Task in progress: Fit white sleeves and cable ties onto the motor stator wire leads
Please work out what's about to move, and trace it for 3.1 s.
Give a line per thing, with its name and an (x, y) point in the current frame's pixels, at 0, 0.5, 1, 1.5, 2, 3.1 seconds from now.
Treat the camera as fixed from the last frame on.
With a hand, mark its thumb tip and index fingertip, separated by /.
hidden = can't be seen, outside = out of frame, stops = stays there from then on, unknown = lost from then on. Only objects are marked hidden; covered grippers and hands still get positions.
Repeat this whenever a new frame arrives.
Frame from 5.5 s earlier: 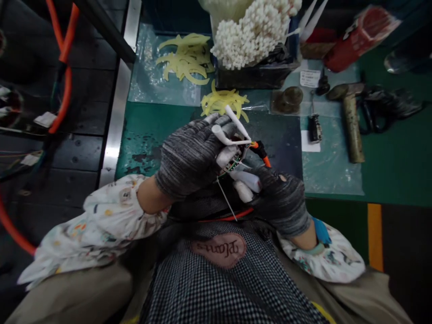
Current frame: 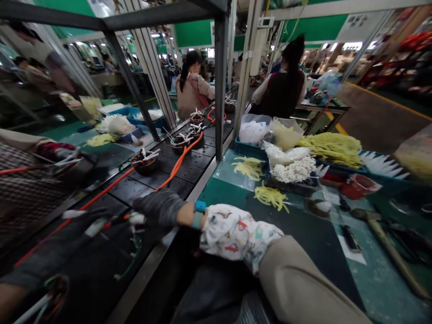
motor stator with orange cable: hidden (226, 214) (248, 216) (249, 222) (247, 223) (260, 223)

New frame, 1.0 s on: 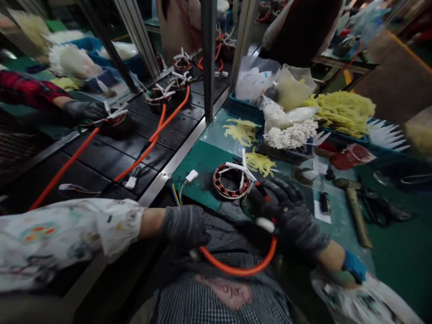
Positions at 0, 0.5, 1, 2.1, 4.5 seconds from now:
motor stator with orange cable: (232, 182) (231, 187) (230, 188) (241, 188) (231, 187)
curved green circuit board: hidden hidden hidden (263, 212) (265, 183)
left hand: (206, 246)/(193, 238) (216, 180)/(228, 191) unknown
right hand: (257, 214)/(251, 201) (235, 196)/(231, 188) (247, 200)/(236, 199) (313, 216)/(311, 201) (254, 189)/(248, 181)

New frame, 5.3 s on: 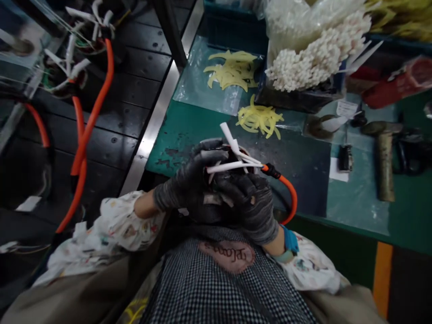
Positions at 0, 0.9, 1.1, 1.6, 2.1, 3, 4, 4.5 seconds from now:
motor stator with orange cable: (223, 176) (229, 178) (229, 177) (240, 179) (247, 182) (255, 183) (221, 149) (222, 151)
left hand: (228, 200)/(230, 157) (224, 211)/(225, 161) (223, 199)/(220, 157) (241, 201)/(253, 165) (247, 200)/(243, 157) (257, 194)/(267, 157) (198, 166)/(221, 165) (224, 172)/(226, 163)
right hand: (225, 188)/(213, 180) (219, 204)/(213, 188) (229, 207)/(217, 201) (236, 190)/(243, 165) (247, 191)/(260, 162) (254, 188)/(255, 169) (344, 75)/(355, 64) (359, 124)/(337, 126)

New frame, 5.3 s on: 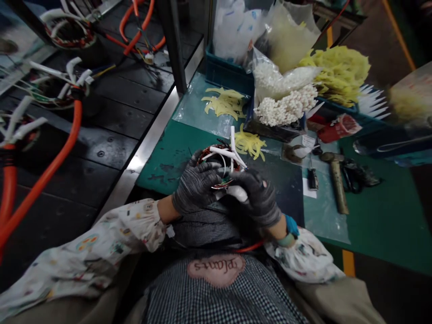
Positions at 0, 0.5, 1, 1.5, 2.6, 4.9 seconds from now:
curved green circuit board: hidden hidden (224, 177) (222, 179) (225, 179) (233, 173)
white cable tie: hidden hidden hidden hidden (241, 169) (254, 152)
left hand: (225, 186)/(221, 181) (227, 183)/(226, 180) (225, 185)/(222, 183) (224, 183)/(222, 182) (200, 178)/(212, 182) (223, 187)/(223, 174)
right hand: (226, 182)/(224, 176) (229, 166)/(222, 170) (229, 171)/(225, 170) (223, 188)/(224, 188) (220, 161)/(211, 146) unknown

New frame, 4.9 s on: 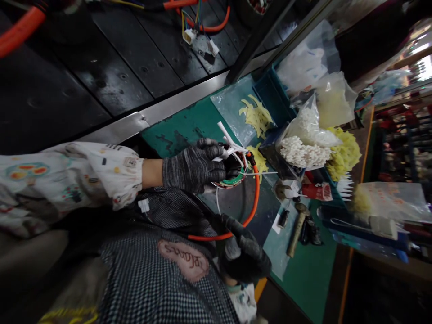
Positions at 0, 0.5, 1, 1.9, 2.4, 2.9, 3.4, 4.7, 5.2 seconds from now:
motor stator with orange cable: (228, 166) (229, 165) (229, 167) (226, 167) (222, 164) (223, 167) (221, 186) (246, 189) (243, 186)
small white glue bottle: (290, 192) (290, 192) (290, 192) (290, 192) (291, 191) (225, 205) (218, 212) (256, 211) (290, 213)
curved green circuit board: (233, 180) hidden hidden (228, 181) (229, 178) (223, 184) (224, 196) (236, 199) (236, 197)
white cable tie: (262, 174) (266, 173) hidden hidden (249, 172) (248, 187) (238, 221) (233, 223) (237, 220)
white cable tie: (218, 200) (221, 194) (223, 188) (213, 192) (213, 183) (202, 190) (199, 220) hidden hidden
left hand: (218, 187)/(223, 176) (218, 188)/(223, 180) (220, 187)/(221, 180) (211, 188)/(220, 182) (230, 165)/(228, 148) (217, 162)/(231, 145) (208, 192)/(223, 177) (267, 186)/(259, 181) unknown

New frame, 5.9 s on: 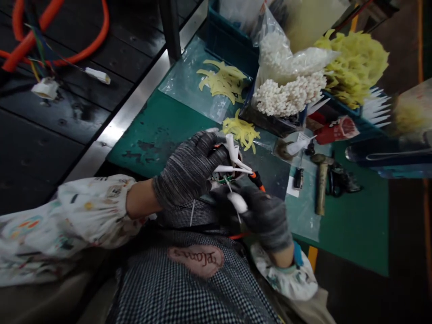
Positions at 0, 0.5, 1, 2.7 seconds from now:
white cable tie: (192, 213) (210, 217) (193, 215) (184, 210)
left hand: (219, 173)/(232, 149) (222, 174)/(237, 152) (226, 175)/(236, 148) (228, 180)/(234, 156)
right hand: (241, 193)/(240, 190) (228, 190)/(219, 190) (305, 183)/(312, 171) (233, 177)/(231, 172)

